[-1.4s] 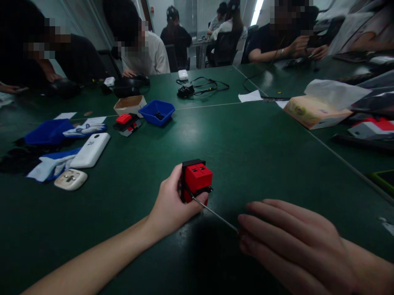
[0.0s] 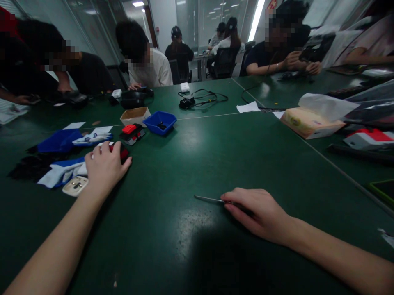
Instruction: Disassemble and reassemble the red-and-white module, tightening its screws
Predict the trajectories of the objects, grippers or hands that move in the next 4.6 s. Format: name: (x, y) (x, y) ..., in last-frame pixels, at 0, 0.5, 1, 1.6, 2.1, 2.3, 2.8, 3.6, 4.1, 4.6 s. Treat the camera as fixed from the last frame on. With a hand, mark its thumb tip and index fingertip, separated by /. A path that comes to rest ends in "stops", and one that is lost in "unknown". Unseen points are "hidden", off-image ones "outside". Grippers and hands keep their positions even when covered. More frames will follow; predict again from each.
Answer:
red-handled screwdriver: (223, 202) (225, 197) (211, 168) (231, 155) (219, 173) (219, 173) (219, 173) (223, 161) stops
black rectangular frame: (135, 134) (134, 128) (134, 123) (224, 179) (210, 194) stops
red-and-white module: (131, 133) (131, 133) (131, 133) (131, 133) (131, 133) (143, 133) (135, 133) (204, 178) (207, 183) (207, 183)
left hand: (135, 156)/(124, 143) (145, 131)/(129, 118) (147, 126)/(127, 121) (220, 168)/(219, 178) (151, 138)/(145, 128) (146, 138)/(139, 125) (137, 137)/(129, 125) (208, 195)/(207, 165) (158, 145)/(152, 136) (170, 157)/(172, 150)
right hand: (231, 207)/(222, 204) (230, 200)/(223, 199) (212, 171)/(206, 171) (217, 161)/(216, 164) (212, 176)/(211, 177) (211, 175)/(211, 177) (211, 175)/(211, 177) (213, 164)/(216, 167) (215, 160)/(216, 168) (215, 160)/(216, 168)

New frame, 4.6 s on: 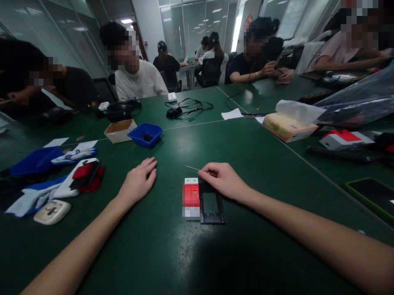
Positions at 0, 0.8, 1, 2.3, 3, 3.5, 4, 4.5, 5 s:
red-handled screwdriver: (207, 172) (200, 180) (199, 181) (238, 207) stops
black rectangular frame: (212, 204) (212, 204) (212, 204) (212, 204) (217, 218) (213, 180) (209, 174) (180, 217) (184, 218)
red-and-white module: (191, 198) (196, 215) (195, 216) (197, 213) (197, 213) (198, 213) (198, 213) (198, 206) (197, 207)
left hand: (156, 171)/(159, 163) (198, 245)/(199, 190) (194, 251)/(199, 200) (182, 220)/(186, 204) (194, 250)/(194, 189) (198, 251)/(195, 192) (198, 250)/(195, 191) (195, 244)/(186, 178) (193, 254)/(191, 187)
right hand: (200, 173)/(202, 181) (195, 184)/(196, 190) (195, 183)/(197, 190) (219, 181)/(217, 184) (214, 199)/(217, 194) (210, 163)/(209, 165) (214, 153)/(209, 162) (190, 245)/(185, 225) (189, 250)/(187, 229)

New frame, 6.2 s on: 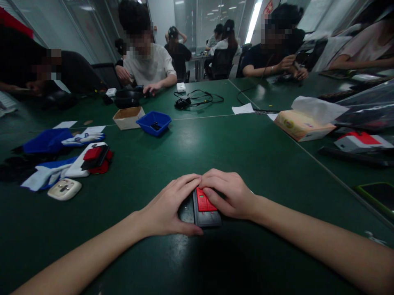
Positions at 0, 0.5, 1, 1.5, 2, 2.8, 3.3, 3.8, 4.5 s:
black rectangular frame: (207, 205) (207, 204) (205, 203) (200, 197) (193, 190) (191, 182) (182, 182) (172, 171) (176, 169)
red-and-white module: (207, 202) (207, 201) (206, 207) (202, 195) (195, 186) (198, 179) (193, 185) (175, 172) (181, 174)
small black bracket: (187, 200) (187, 200) (187, 200) (187, 200) (187, 200) (187, 200) (187, 200) (187, 200) (190, 211)
left hand: (202, 239)/(205, 179) (200, 236)/(206, 186) (194, 230)/(208, 192) (194, 209)/(195, 186) (192, 196)/(192, 169) (188, 192)/(185, 159) (192, 200)/(193, 167) (182, 173)/(177, 161) (190, 184)/(182, 164)
right hand: (206, 190)/(198, 191) (206, 184)/(199, 182) (210, 170)/(196, 180) (202, 176)/(198, 176) (199, 193)/(195, 175) (202, 206)/(199, 160) (197, 203)/(188, 175) (198, 198)/(186, 190) (196, 206)/(191, 208)

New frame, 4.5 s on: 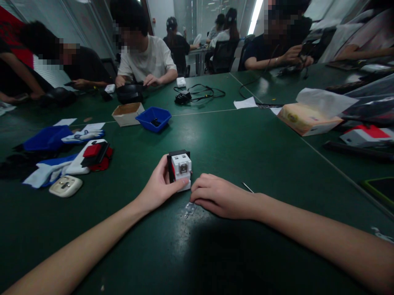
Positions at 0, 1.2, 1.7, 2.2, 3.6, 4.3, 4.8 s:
black rectangular frame: (176, 166) (181, 166) (181, 166) (181, 165) (200, 192) (195, 184) (191, 183)
red-and-white module: (181, 170) (186, 172) (187, 172) (186, 173) (189, 191) stops
small black bracket: (190, 207) (190, 186) (190, 186) (190, 183) (192, 190) stops
left hand: (191, 180)/(182, 160) (196, 190)/(187, 159) (194, 189)/(186, 158) (193, 186)/(186, 160) (191, 184)/(200, 179) (195, 189)/(199, 177) (196, 191)/(196, 176)
right hand: (197, 202)/(191, 204) (195, 188)/(197, 184) (195, 186)/(198, 184) (196, 185)/(197, 180) (200, 194)/(200, 194) (201, 200)/(198, 196) (202, 198)/(199, 195)

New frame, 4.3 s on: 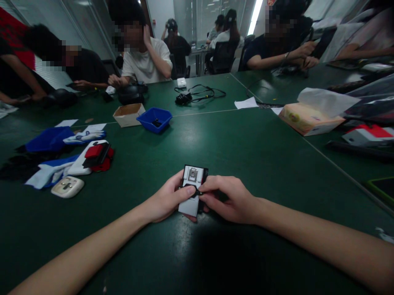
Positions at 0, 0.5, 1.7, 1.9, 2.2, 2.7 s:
right hand: (203, 200)/(200, 197) (204, 199)/(201, 195) (204, 200)/(203, 198) (204, 195)/(202, 192) (205, 194)/(203, 191) (227, 182)/(222, 174)

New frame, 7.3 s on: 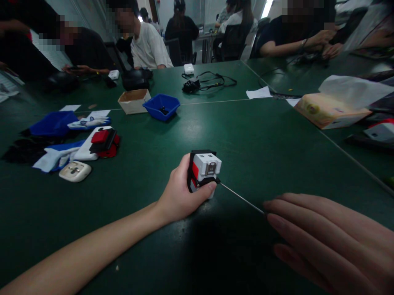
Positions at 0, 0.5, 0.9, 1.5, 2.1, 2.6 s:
red-handled screwdriver: (263, 213) (264, 217) (263, 214) (264, 216) (252, 211) (260, 214)
right hand: (283, 235)/(260, 226) (284, 242)/(258, 239) (284, 237)/(260, 230) (286, 242)/(265, 233) (282, 243)/(260, 237) (281, 238)/(259, 228)

